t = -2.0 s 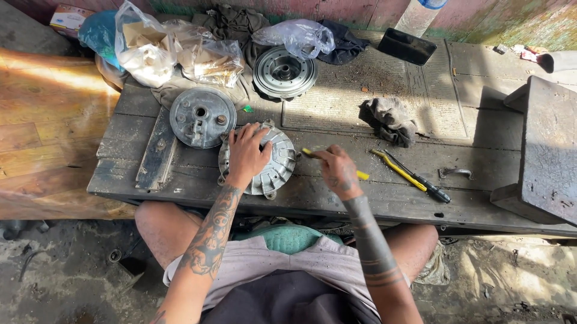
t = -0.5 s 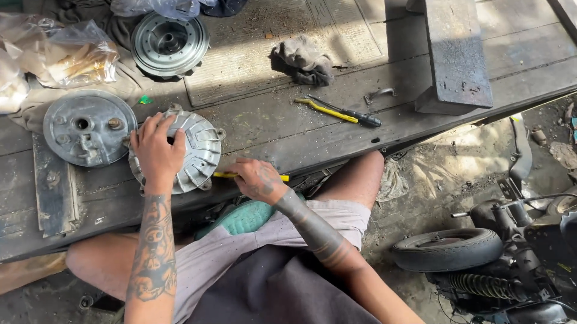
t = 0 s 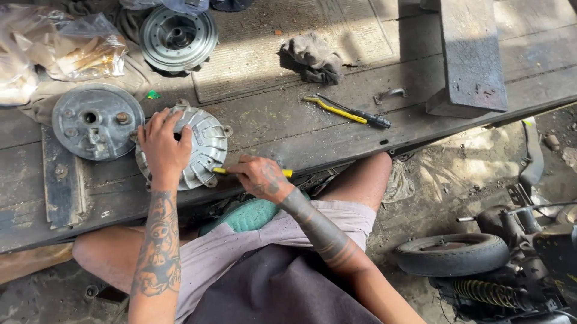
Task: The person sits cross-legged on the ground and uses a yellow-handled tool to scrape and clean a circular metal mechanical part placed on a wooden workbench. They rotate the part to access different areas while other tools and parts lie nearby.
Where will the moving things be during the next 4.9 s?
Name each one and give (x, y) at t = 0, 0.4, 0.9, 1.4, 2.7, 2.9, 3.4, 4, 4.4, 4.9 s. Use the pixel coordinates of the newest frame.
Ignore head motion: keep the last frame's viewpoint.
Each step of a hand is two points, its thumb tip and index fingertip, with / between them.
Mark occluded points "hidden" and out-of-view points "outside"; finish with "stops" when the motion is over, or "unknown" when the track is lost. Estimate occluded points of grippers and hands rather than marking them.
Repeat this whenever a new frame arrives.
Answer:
round ribbed silver metal cover: (182, 148) (184, 150) (179, 149) (177, 152) (168, 152) (175, 152) (178, 150) (178, 152) (193, 158) (198, 151)
yellow-handled brush: (252, 172) (248, 168) (258, 172) (228, 165) (231, 113) (237, 103) (209, 93) (248, 100) (273, 132) (287, 127)
left hand: (188, 128)/(181, 113) (187, 127)/(180, 114) (168, 124)/(177, 116) (148, 126)/(165, 118) (142, 129)/(158, 111) (173, 126)/(169, 113) (195, 133)/(182, 120) (188, 131)/(187, 120) (200, 145)/(211, 130) (211, 123)/(223, 128)
right hand: (237, 173)/(231, 172) (234, 171)/(228, 169) (240, 177)/(234, 173) (217, 167)/(205, 167) (219, 123)/(209, 123) (219, 113)/(211, 111) (198, 105)/(193, 106) (230, 108)/(227, 108) (261, 127)/(255, 125) (279, 127)/(274, 118)

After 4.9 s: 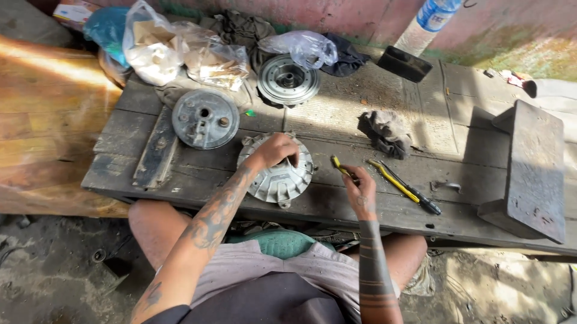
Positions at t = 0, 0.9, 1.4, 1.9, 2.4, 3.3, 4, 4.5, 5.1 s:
round ribbed silver metal cover: (275, 168) (273, 164) (267, 164) (267, 163) (268, 161) (264, 162) stops
yellow-handled brush: (350, 177) (331, 151) (336, 154) (344, 168) (340, 160) (311, 158) (328, 168) (310, 162) (324, 144)
left hand: (296, 150)/(302, 158) (288, 160)/(274, 133) (284, 165)/(293, 141) (282, 159)/(291, 142) (285, 161)/(261, 137) (280, 149)/(277, 136) (278, 149)/(279, 136) stops
right hand: (343, 175)/(342, 166) (321, 150)/(309, 148) (329, 152)/(320, 149) (336, 171)/(328, 164) (329, 158)/(326, 153) (308, 157)/(301, 151) (314, 160)/(309, 157) (304, 155)/(300, 150) (312, 147)/(305, 142)

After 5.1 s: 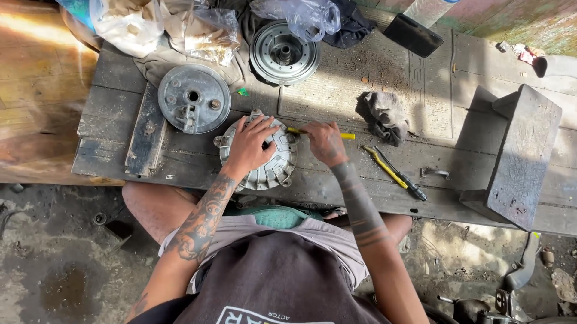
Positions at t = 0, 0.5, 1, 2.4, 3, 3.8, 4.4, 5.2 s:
round ribbed silver metal cover: (259, 152) (257, 154) (258, 154) (270, 159) (273, 158) (272, 157) (270, 155) (269, 153)
yellow-handled brush: (321, 133) (333, 114) (331, 118) (339, 174) (318, 148) (320, 160) (336, 136) (341, 131)
left hand: (273, 144)/(279, 129) (272, 143)/(280, 129) (272, 145)/(281, 133) (282, 161)/(281, 141) (285, 159)/(294, 145) (285, 159)/(292, 145) (286, 154)/(295, 153) (285, 154)/(294, 154)
right hand: (309, 136)/(301, 131) (320, 125)/(314, 129) (315, 129)/(308, 133) (330, 171)/(324, 161) (313, 144)/(305, 138) (316, 153)/(309, 145) (321, 148)/(317, 147) (324, 145)/(319, 144)

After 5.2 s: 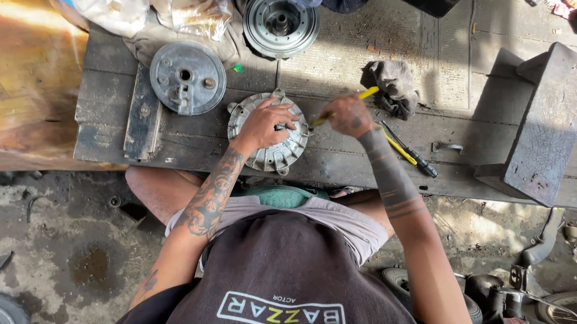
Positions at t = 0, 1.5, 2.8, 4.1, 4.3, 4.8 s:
yellow-handled brush: (344, 106) (352, 131) (324, 155) (323, 139) (334, 153) (349, 132)
right hand: (326, 122)/(321, 121) (335, 135)/(331, 131) (317, 148)/(316, 143) (319, 140)/(315, 129) (327, 149)/(321, 142) (337, 135)/(332, 131)

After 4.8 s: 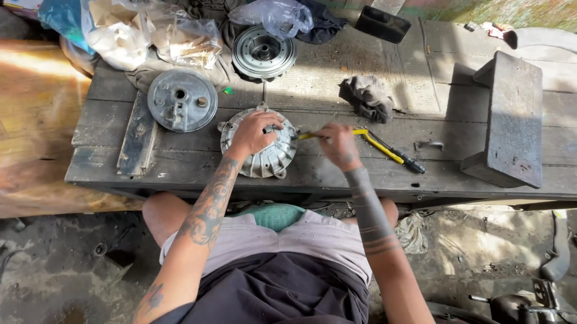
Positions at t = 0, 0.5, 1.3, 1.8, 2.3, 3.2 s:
yellow-handled brush: (333, 134) (352, 132) (327, 150) (317, 159) (294, 177) (300, 187)
left hand: (274, 136)/(282, 129) (274, 132)/(281, 118) (268, 123)/(275, 117) (268, 125)/(275, 120) (265, 121)/(271, 115) (266, 121)/(271, 115)
right hand: (323, 138)/(317, 135) (338, 130)/(333, 125) (313, 160)/(308, 158) (305, 166)/(300, 163) (287, 177)/(283, 167) (288, 187)/(284, 180)

